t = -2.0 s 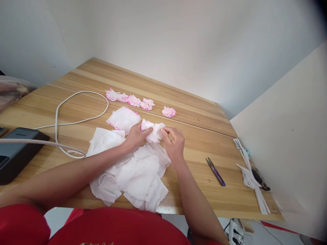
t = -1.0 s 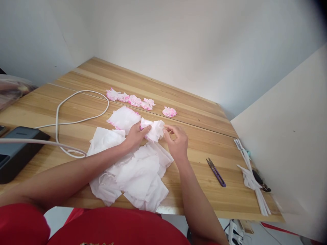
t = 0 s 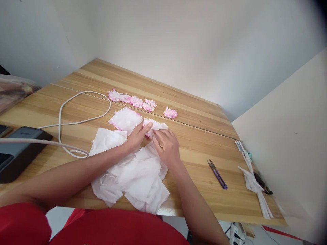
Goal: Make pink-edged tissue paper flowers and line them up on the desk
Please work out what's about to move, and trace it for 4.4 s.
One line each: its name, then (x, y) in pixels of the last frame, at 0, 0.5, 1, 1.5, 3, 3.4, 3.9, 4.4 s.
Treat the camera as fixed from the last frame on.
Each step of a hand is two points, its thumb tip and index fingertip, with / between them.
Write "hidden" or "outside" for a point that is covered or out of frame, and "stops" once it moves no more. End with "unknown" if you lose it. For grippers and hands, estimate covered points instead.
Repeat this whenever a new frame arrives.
pink-edged white tissue paper flower: (155, 127) (154, 127) (154, 131) (155, 130) (164, 129) (162, 122) (160, 123) (161, 136)
left hand: (152, 123)/(148, 131) (154, 126)/(152, 126) (155, 130)/(152, 129) (151, 122)/(150, 130) (158, 130)/(159, 132) (160, 126)/(158, 133) (157, 127)/(152, 135) (159, 140)/(155, 143)
right hand: (154, 137)/(151, 131) (170, 131)/(167, 127) (162, 132)/(160, 133) (166, 130)/(161, 132) (169, 128)/(166, 129) (176, 125)/(170, 124) (157, 134)/(150, 138) (155, 141)/(156, 141)

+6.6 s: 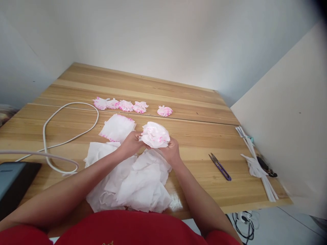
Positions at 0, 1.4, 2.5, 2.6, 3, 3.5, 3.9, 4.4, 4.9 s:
pink-edged white tissue paper flower: (155, 135) (156, 148) (157, 148) (156, 148) (157, 145) (158, 144) (161, 142) (157, 138) (155, 152)
right hand: (153, 144)/(154, 140) (150, 158)/(151, 150) (153, 152)/(154, 147) (154, 152)/(155, 146) (160, 147)/(158, 144) (154, 149)/(157, 136) (165, 140)/(163, 141) (171, 136)/(166, 131) (150, 161)/(150, 156)

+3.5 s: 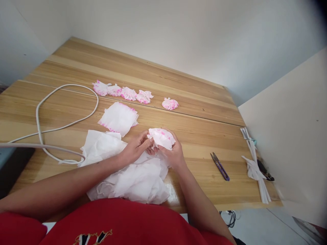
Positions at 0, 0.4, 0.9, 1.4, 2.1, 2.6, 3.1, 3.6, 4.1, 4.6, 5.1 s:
pink-edged white tissue paper flower: (161, 139) (165, 138) (161, 133) (158, 148) (164, 137) (161, 138) (163, 140) (168, 134) (162, 126) (162, 130) (159, 125)
left hand: (155, 138)/(156, 140) (160, 146)/(160, 141) (156, 139)/(154, 145) (152, 156)/(149, 158) (156, 143)/(152, 148) (155, 147)/(153, 151) (159, 153)/(159, 152) (160, 141)/(156, 146) (157, 132)/(154, 133) (160, 137)/(156, 139) (157, 134)/(154, 138)
right hand: (157, 145)/(161, 131) (170, 135)/(167, 137) (176, 133)/(171, 126) (152, 156)/(152, 151) (159, 141)/(160, 138) (157, 150)/(152, 153) (160, 150)/(160, 147) (165, 140)/(165, 138) (164, 135)/(165, 128) (156, 139)/(157, 138) (159, 136)/(158, 132)

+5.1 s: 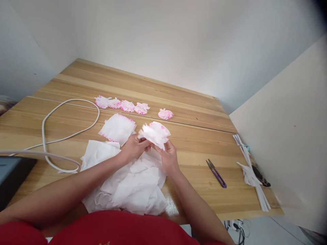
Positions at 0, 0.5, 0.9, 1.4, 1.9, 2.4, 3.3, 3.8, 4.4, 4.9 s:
pink-edged white tissue paper flower: (155, 134) (153, 145) (158, 141) (158, 143) (156, 140) (159, 140) (147, 147) (147, 150) (165, 136) (162, 139)
left hand: (153, 142)/(150, 146) (151, 156)/(151, 155) (157, 150)/(153, 154) (151, 146)/(152, 148) (148, 141)/(151, 142) (153, 143)/(154, 142) (152, 135)/(152, 136) unknown
right hand: (155, 144)/(154, 140) (154, 154)/(150, 154) (155, 147)/(152, 155) (159, 149)/(163, 132) (174, 140)/(169, 130) (164, 144)/(168, 131) (162, 150)/(158, 142) (156, 158)/(151, 152) (161, 142)/(161, 140) (157, 143)/(157, 144)

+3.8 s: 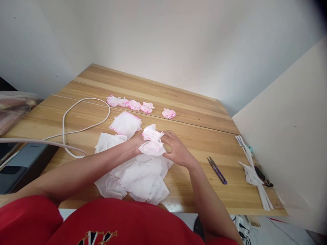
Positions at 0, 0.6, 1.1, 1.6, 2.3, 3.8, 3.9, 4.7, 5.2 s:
pink-edged white tissue paper flower: (152, 141) (168, 130) (166, 133) (165, 134) (166, 136) (160, 131) (159, 132) (160, 133) (162, 135)
right hand: (160, 148)/(155, 143) (165, 135)/(165, 134) (161, 137)/(161, 138) (163, 140)/(163, 140) (164, 141)/(163, 141) (164, 138)/(162, 132) (165, 139)/(161, 132) (161, 140)/(164, 129) (166, 138)/(165, 130)

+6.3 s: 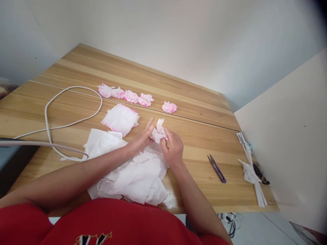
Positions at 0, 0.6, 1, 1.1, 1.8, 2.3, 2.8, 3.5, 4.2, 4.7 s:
pink-edged white tissue paper flower: (159, 131) (160, 132) (161, 132) (162, 132) (158, 134) (159, 131) (158, 132) (157, 129) (155, 133) (166, 134)
left hand: (153, 125)/(153, 116) (159, 137)/(156, 117) (158, 138)/(157, 118) (160, 139)/(158, 118) (154, 128)/(157, 132) (152, 127)/(159, 122) (157, 126)/(156, 118) (161, 132)/(158, 118) (155, 129)/(155, 125) (157, 135)/(162, 114)
right hand: (164, 138)/(162, 127) (165, 137)/(162, 141) (163, 136)/(163, 136) (161, 138)/(163, 131) (166, 134)/(163, 137) (160, 135)/(161, 129) (163, 138)/(159, 132) (160, 131)/(161, 122) (162, 131)/(159, 129) (162, 126)/(159, 130)

